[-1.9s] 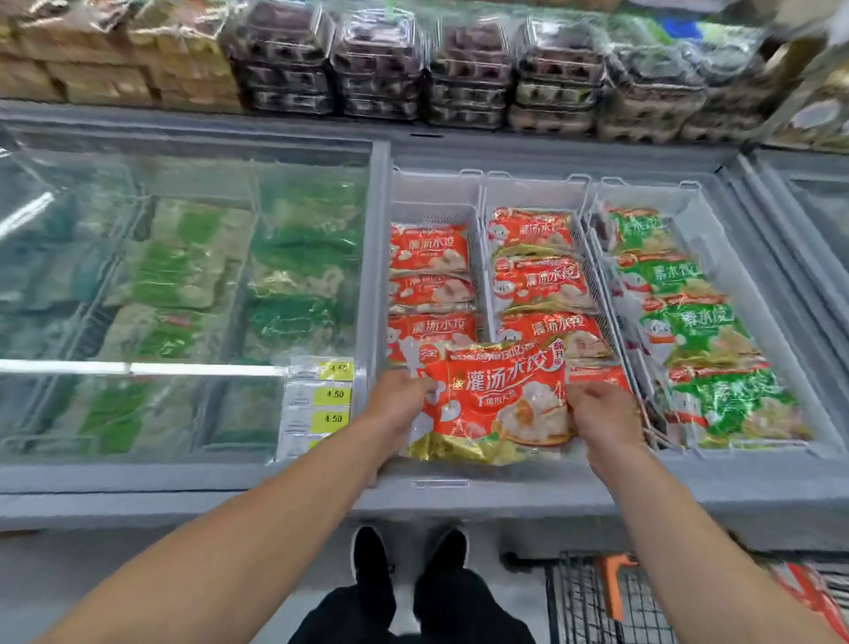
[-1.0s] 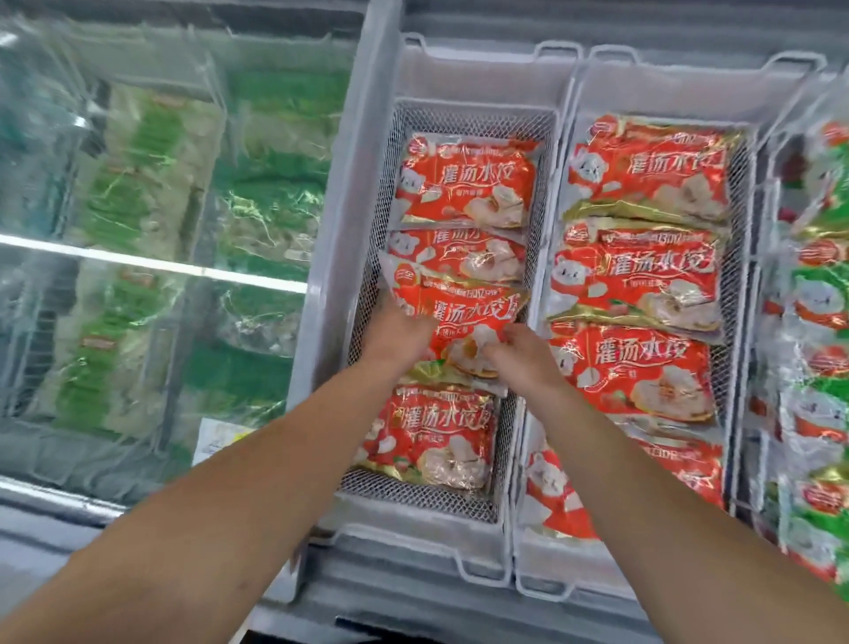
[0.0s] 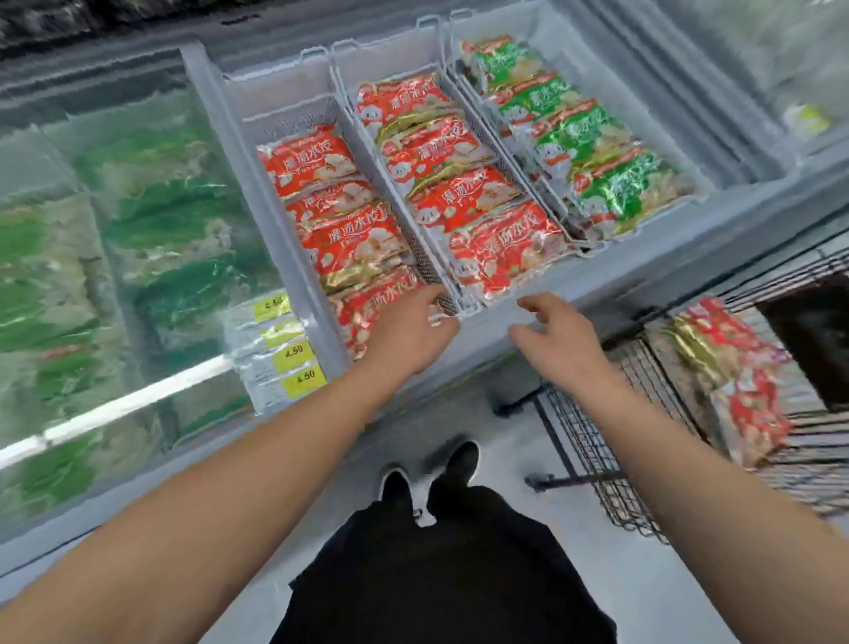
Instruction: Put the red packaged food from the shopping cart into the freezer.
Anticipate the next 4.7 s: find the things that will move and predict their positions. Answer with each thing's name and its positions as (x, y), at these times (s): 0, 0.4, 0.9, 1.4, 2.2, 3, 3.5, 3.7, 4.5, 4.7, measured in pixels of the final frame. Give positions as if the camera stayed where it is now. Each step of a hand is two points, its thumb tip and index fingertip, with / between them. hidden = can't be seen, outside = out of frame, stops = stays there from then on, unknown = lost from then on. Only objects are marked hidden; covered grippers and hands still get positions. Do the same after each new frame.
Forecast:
red dumpling bag with clear edges: (749, 412) (749, 412) (749, 412) (749, 412) (749, 412) (744, 421) (706, 444) (715, 445) (838, 431) outside
left hand: (454, 321)/(444, 291) (621, 474)/(618, 424) outside/(811, 618) outside outside/(806, 397) (728, 406)/(730, 413) (694, 442)/(688, 445) (699, 452)/(693, 453) (799, 482)/(808, 485) outside
right hand: (512, 326)/(518, 302) (690, 538)/(702, 501) outside outside outside (808, 436)/(815, 441) (753, 440)/(748, 442) (767, 440)/(765, 441) outside outside

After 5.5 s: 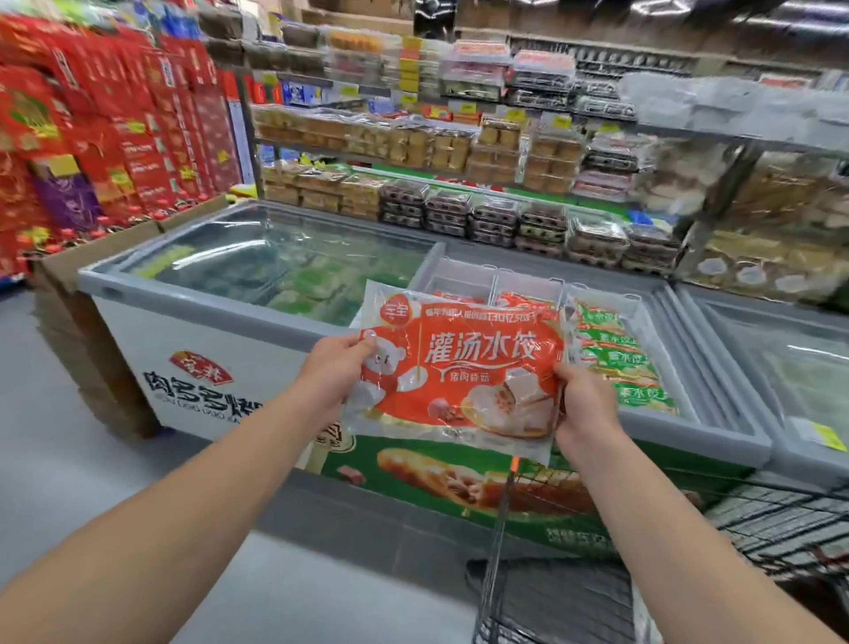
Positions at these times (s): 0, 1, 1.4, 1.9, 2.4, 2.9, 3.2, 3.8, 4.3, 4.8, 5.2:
red dumpling bag with clear edges: (462, 372) (436, 362) (458, 334) (464, 308) (454, 313) stops
left hand: (375, 335)/(387, 348) (398, 320)/(399, 327) (423, 301)/(424, 307) (453, 278)/(454, 282) (452, 290)/(451, 292) (450, 290)/(447, 291) (444, 299)/(441, 300) (448, 367)/(457, 363) (518, 555)/(535, 539) (646, 621)/(647, 597) (680, 600)/(669, 588)
right hand: (551, 364)/(540, 360) (484, 342)/(479, 343) (490, 312)/(483, 314) (484, 287)/(484, 288) (466, 295)/(468, 292) (470, 292)/(474, 297) (460, 296)/(466, 300) (471, 390)/(483, 390) outside outside outside

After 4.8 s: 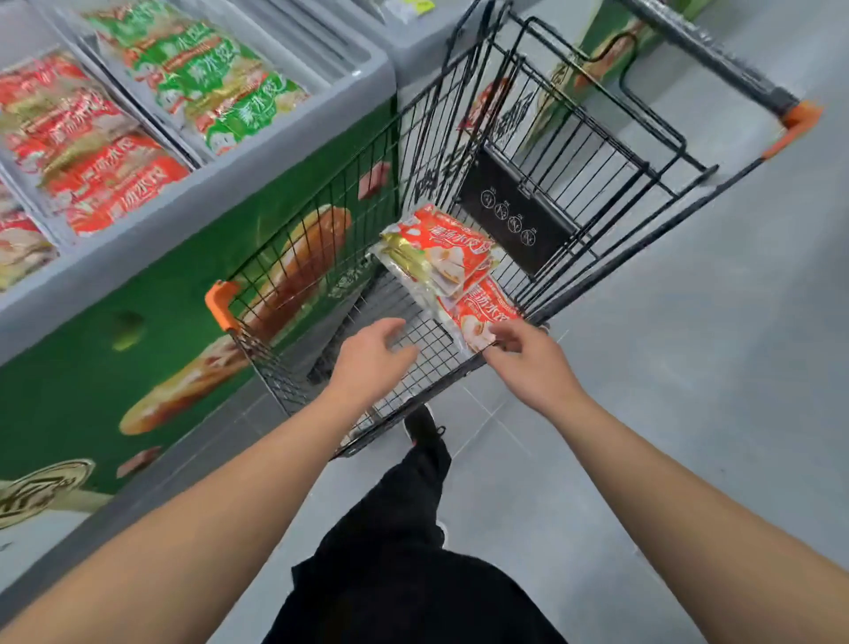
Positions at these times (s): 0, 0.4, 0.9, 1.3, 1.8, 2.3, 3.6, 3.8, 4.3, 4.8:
red and gold dumpling bag: (438, 250) (438, 250) (438, 250) (435, 250) (451, 279) (437, 282) (73, 440) outside outside outside
left hand: (415, 345)/(404, 318) (426, 279)/(415, 274) (433, 265)/(421, 269) (436, 273)/(433, 280) (393, 268)/(392, 275) (389, 288)/(393, 293) outside outside outside outside
right hand: (485, 351)/(485, 331) (476, 266)/(477, 261) (465, 264)/(467, 265) (469, 264)/(470, 264) (489, 268)/(487, 270) (474, 253)/(470, 254) (176, 302)/(163, 343) (6, 420)/outside outside outside

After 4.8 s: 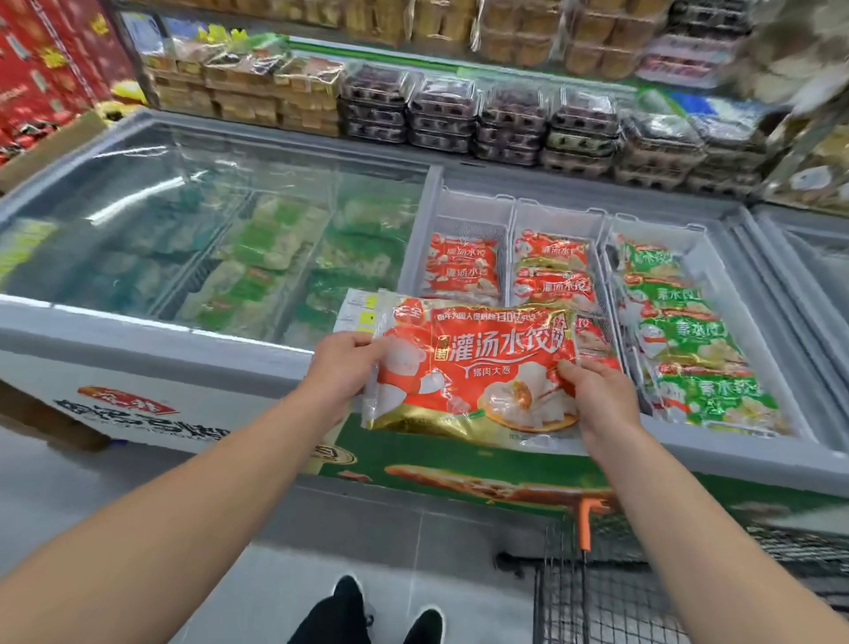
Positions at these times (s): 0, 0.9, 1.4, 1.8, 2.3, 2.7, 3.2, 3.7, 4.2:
red and gold dumpling bag: (475, 369) (497, 269) (477, 238) (471, 246) stops
left hand: (389, 339)/(394, 350) (467, 241)/(470, 240) (466, 219)/(461, 218) (466, 225)/(454, 224) (476, 241)/(470, 236) (448, 312)/(449, 290) (497, 529)/(507, 494) outside outside
right hand: (560, 362)/(554, 360) (544, 248)/(539, 254) (500, 230)/(504, 228) (489, 234)/(489, 235) (505, 250)/(512, 243) (494, 333)/(511, 317) (550, 627)/(572, 596) outside outside

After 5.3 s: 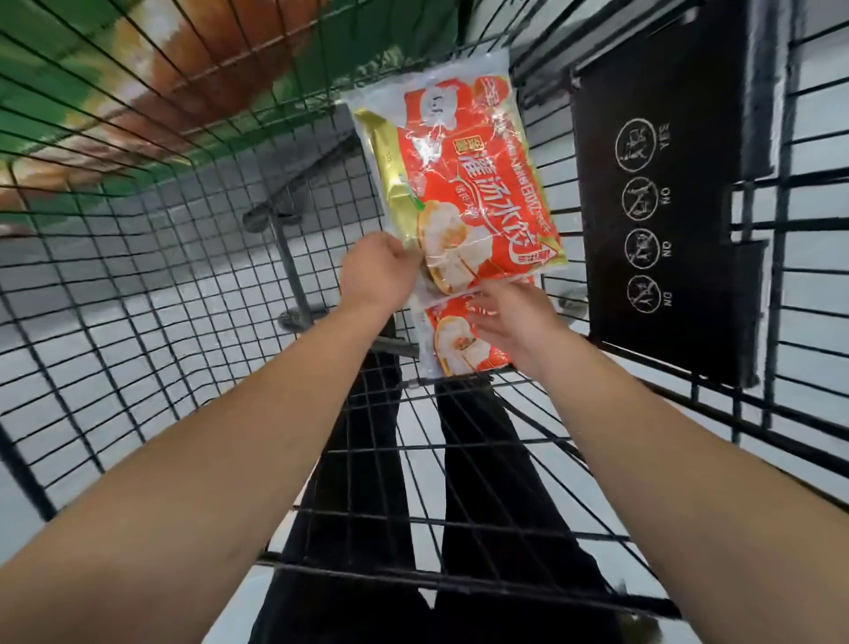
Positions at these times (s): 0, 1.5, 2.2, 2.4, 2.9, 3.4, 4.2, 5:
red and gold dumpling bag: (458, 179) (364, 317) outside outside outside outside hidden outside
left hand: (413, 247)/(407, 266) (204, 328)/(230, 332) unknown
right hand: (476, 288)/(473, 289) (452, 335)/(447, 330) unknown

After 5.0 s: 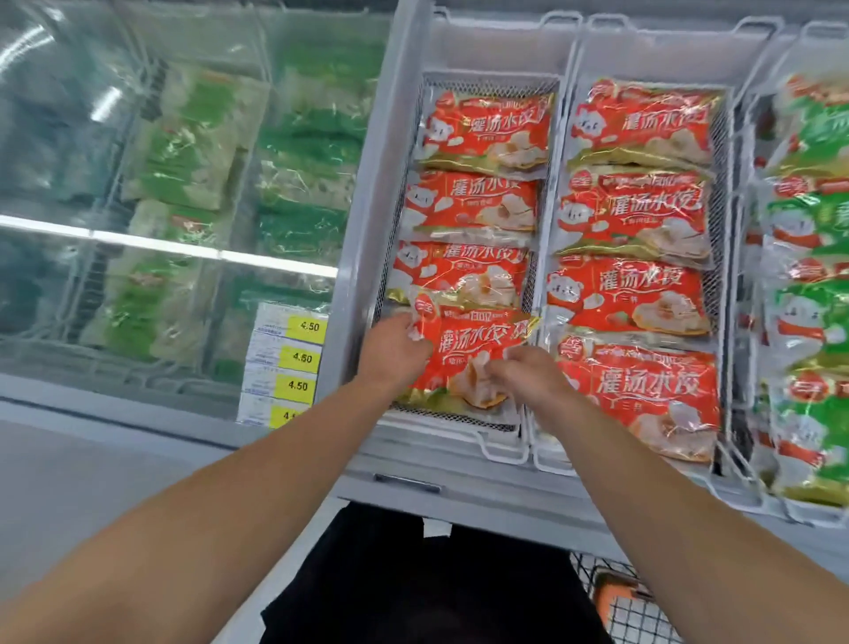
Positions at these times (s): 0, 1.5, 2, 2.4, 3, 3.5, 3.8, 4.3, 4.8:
red and gold dumpling bag: (464, 356) (448, 387) (448, 387) hidden hidden hidden hidden hidden hidden
left hand: (425, 343)/(429, 332) outside outside outside outside outside outside outside outside
right hand: (483, 367)/(488, 374) outside outside outside outside outside outside outside outside

